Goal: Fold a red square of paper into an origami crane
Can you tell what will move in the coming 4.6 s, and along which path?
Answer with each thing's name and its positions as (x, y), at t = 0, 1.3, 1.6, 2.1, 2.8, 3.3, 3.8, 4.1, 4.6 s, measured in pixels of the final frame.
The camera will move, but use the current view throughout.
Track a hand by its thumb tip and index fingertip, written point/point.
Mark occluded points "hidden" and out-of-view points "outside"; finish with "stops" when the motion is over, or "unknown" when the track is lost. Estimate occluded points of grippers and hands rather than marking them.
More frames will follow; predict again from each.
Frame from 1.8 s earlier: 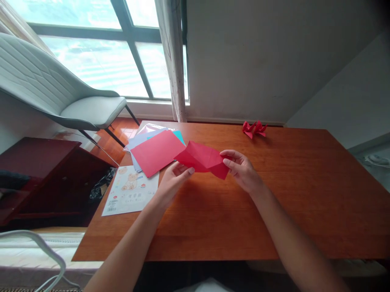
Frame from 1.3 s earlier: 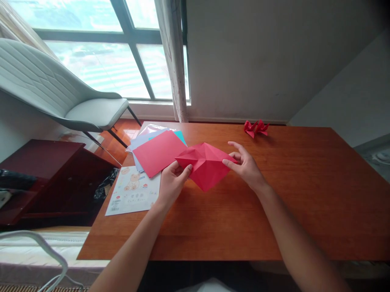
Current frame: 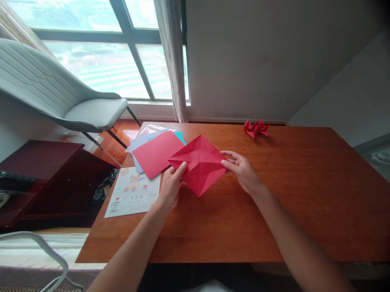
creased red origami paper: (200, 165) (205, 169) (205, 169) (199, 166) (212, 161) (210, 160) (210, 161) (209, 164) (213, 165)
left hand: (189, 163)/(189, 166) (193, 166)/(194, 170) (188, 164)/(190, 167) (181, 161)/(182, 162) (202, 171)/(199, 166) (200, 168)/(197, 164) (202, 173)/(195, 157) (203, 173)/(200, 162) (207, 183)/(198, 154)

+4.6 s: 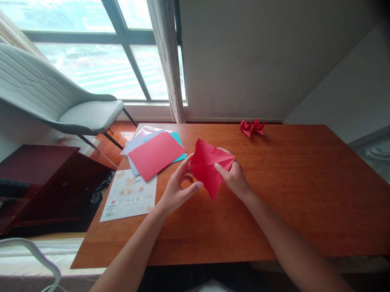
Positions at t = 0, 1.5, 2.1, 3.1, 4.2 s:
creased red origami paper: (208, 165) (210, 173) (207, 171) (207, 172) (203, 172)
left hand: (202, 183)/(193, 154) (209, 192)/(203, 160) (207, 190)/(203, 162) (200, 178)/(201, 167) (198, 176)/(196, 169)
right hand: (215, 164)/(215, 151) (208, 175)/(205, 157) (208, 176)/(205, 158) (212, 168)/(210, 155) (211, 178)/(210, 154)

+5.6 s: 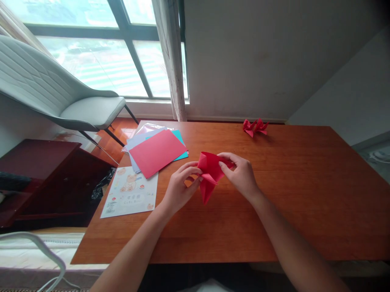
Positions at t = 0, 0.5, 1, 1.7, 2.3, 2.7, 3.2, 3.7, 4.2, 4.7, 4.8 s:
creased red origami paper: (210, 172) (211, 175) (220, 197) (226, 197) (228, 197) (225, 195) (223, 190) stops
left hand: (201, 177)/(204, 176) (203, 179)/(205, 177) (211, 194)/(211, 196) (212, 196)/(217, 192) (211, 202)/(224, 182) (214, 198)/(221, 184) (210, 195)/(217, 174) (207, 194)/(222, 179) (208, 197)/(223, 183) stops
right hand: (221, 163)/(217, 158) (223, 163)/(216, 153) (226, 185)/(213, 175) (224, 173)/(221, 175) (223, 170)/(221, 171) (222, 168)/(220, 168) (226, 166)/(216, 160) (216, 175)/(215, 169) (217, 176)/(215, 171) (220, 175)/(218, 173) (220, 175)/(218, 173)

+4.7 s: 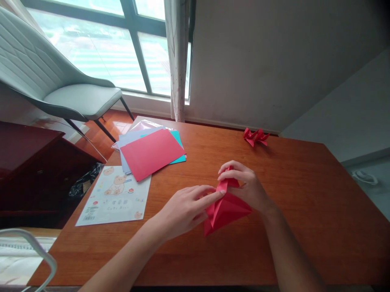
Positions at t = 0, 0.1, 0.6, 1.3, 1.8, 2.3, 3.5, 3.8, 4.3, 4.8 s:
creased red origami paper: (225, 204) (225, 204) (226, 203) (225, 205) (222, 208) (209, 178) (211, 186) (208, 188) (208, 184) (207, 187)
left hand: (205, 209)/(224, 194) (206, 209)/(224, 194) (207, 208)/(225, 194) (209, 209)/(224, 195) (208, 204)/(216, 200) (196, 185)/(199, 178) (199, 188)/(203, 181) (200, 189)/(203, 183) (195, 182)/(196, 177) (197, 182)/(197, 178)
right hand: (220, 185)/(219, 183) (221, 186)/(219, 184) (220, 190)/(220, 159) (220, 194)/(217, 190) (220, 191)/(213, 185) (224, 169)/(221, 165) (220, 172)/(216, 169) (217, 177)/(212, 174) (218, 204)/(211, 170) (219, 215)/(211, 170)

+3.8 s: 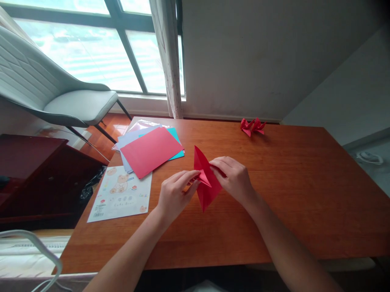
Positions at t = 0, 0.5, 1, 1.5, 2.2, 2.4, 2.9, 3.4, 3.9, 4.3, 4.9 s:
creased red origami paper: (206, 179) (205, 176) (203, 178) (201, 174) (203, 175) (202, 175) stops
left hand: (198, 181)/(201, 175) (192, 175)/(193, 170) (194, 175)/(194, 171) (194, 174)/(193, 171) (193, 172)/(192, 170) (192, 173)/(191, 171) (191, 172)/(190, 169) (190, 171)/(189, 169) (190, 173)/(190, 170) (190, 173)/(191, 170) (193, 174)/(193, 171)
right hand: (214, 168)/(208, 167) (214, 193)/(206, 162) (216, 203)/(206, 162) (206, 187)/(202, 162) (211, 200)/(205, 162) (211, 194)/(207, 178) (206, 190)/(205, 160) (205, 193)/(204, 161) (203, 190)/(203, 159) (205, 188)/(204, 161) (203, 188)/(202, 165)

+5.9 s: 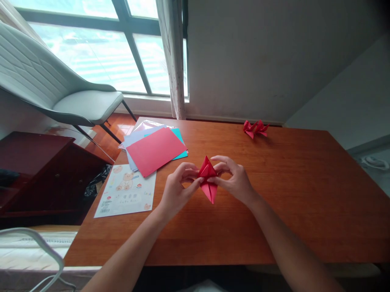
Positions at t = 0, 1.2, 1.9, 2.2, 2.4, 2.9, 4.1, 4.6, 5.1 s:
creased red origami paper: (208, 178) (205, 179) (205, 169) (204, 175) (205, 174) (200, 181) (205, 175) (207, 173) (208, 175)
left hand: (204, 180)/(199, 172) (203, 178)/(196, 173) (202, 178)/(197, 171) (197, 180)/(195, 176) (198, 179)/(197, 169) (198, 179)/(204, 168) (201, 181)/(206, 174) (205, 183)/(207, 177) (203, 181)/(207, 178)
right hand: (207, 181)/(210, 164) (210, 181)/(206, 170) (208, 177)/(206, 164) (212, 179)/(214, 171) (213, 178)/(213, 176) (215, 183)/(211, 178) (211, 178)/(208, 180) (214, 172)/(213, 173) (220, 169)/(218, 170)

